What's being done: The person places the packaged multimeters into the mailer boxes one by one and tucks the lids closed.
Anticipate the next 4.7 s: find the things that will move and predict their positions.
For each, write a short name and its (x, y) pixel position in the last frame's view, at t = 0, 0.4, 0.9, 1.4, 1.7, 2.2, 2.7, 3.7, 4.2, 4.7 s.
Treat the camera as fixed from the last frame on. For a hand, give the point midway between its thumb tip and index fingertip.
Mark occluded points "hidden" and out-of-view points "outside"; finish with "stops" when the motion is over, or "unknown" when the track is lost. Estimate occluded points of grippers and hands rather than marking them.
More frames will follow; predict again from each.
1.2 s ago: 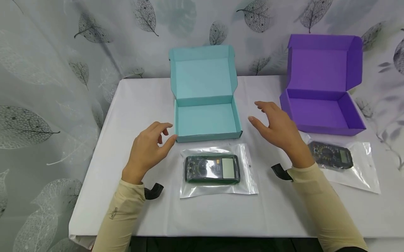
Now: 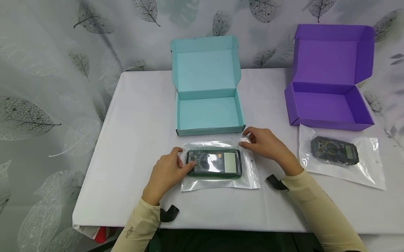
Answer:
bagged green multimeter: (215, 163) (216, 165) (217, 165) (215, 146) (214, 134) (208, 113) (206, 108) (207, 111) stops
left hand: (190, 159) (191, 158) (192, 161) (190, 142) (189, 128) (185, 108) (184, 104) (187, 114) (187, 112) (187, 109)
right hand: (244, 141) (240, 146) (243, 144) (244, 125) (242, 112) (237, 91) (233, 89) (226, 105) (227, 99) (229, 96)

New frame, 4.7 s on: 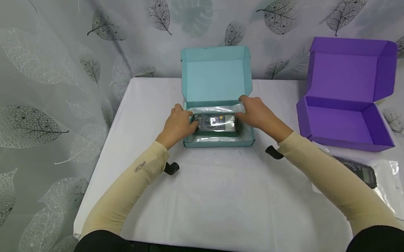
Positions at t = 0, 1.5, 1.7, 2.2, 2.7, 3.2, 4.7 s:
teal mailer box: (217, 105) (216, 102) (216, 102) (219, 103) (215, 114) (213, 119) (218, 129)
left hand: (195, 119) (186, 81) (186, 80) (185, 89) (185, 98) (185, 102) (186, 114)
right hand: (240, 107) (251, 74) (252, 75) (255, 83) (253, 94) (254, 101) (252, 116)

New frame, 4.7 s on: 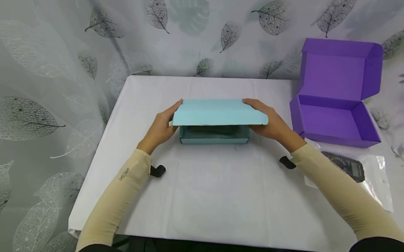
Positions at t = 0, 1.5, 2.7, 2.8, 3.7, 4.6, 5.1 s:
left hand: (183, 111) (182, 135) (183, 133) (183, 133) (184, 137) stops
right hand: (247, 113) (252, 129) (249, 137) (249, 138) (249, 142) (250, 141) (247, 135)

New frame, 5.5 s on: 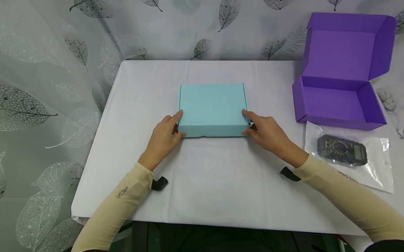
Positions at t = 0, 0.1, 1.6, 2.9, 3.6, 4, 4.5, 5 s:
teal mailer box: (213, 111) (213, 111) (213, 108) (205, 106) (173, 98) (161, 101) stops
left hand: (185, 123) (186, 123) (186, 125) (179, 118) (145, 113) (139, 118) (143, 119) (222, 115)
right hand: (245, 122) (245, 122) (244, 123) (236, 116) (201, 100) (200, 109) (262, 90) (389, 95)

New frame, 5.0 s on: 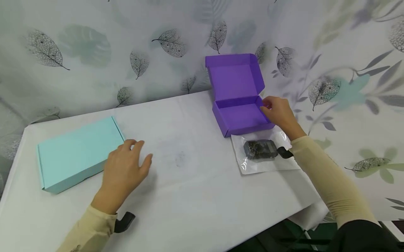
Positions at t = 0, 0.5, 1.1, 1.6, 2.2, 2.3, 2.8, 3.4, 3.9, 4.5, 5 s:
purple mailer box: (239, 100) (238, 102) (211, 103) (177, 112) (168, 121) (168, 122) (167, 117) stops
bagged black multimeter: (261, 149) (261, 149) (261, 149) (261, 149) (261, 149) (261, 149) (261, 149) (261, 149) (257, 150) (247, 140) (203, 127)
left hand: (148, 150) (208, 136) (196, 129) (156, 139) (144, 149) (146, 147) (149, 140) (218, 158) (238, 155) (230, 145) (177, 130)
right hand: (264, 104) (272, 116) (249, 119) (216, 127) (206, 137) (208, 137) (237, 123) (280, 128) (278, 136) (268, 125) (228, 113)

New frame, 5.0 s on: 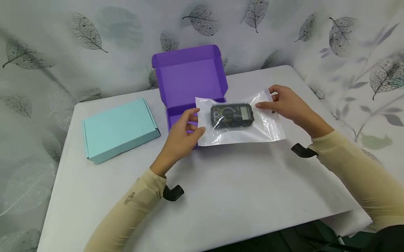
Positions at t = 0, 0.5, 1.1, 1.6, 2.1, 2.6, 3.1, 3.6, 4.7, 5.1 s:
purple mailer box: (192, 94) (192, 94) (192, 94) (192, 94) (192, 94) (192, 94) (192, 94) (196, 104) (195, 106) (195, 108)
bagged black multimeter: (232, 116) (198, 117) (195, 122) stops
left hand: (204, 119) (175, 119) (177, 122) (175, 129) (166, 120) (164, 116) (156, 88) (161, 78) (160, 91) (160, 94)
right hand: (262, 102) (225, 102) (220, 111) (218, 114) (218, 113) (216, 118) (218, 116) (221, 116) (223, 117) (223, 120)

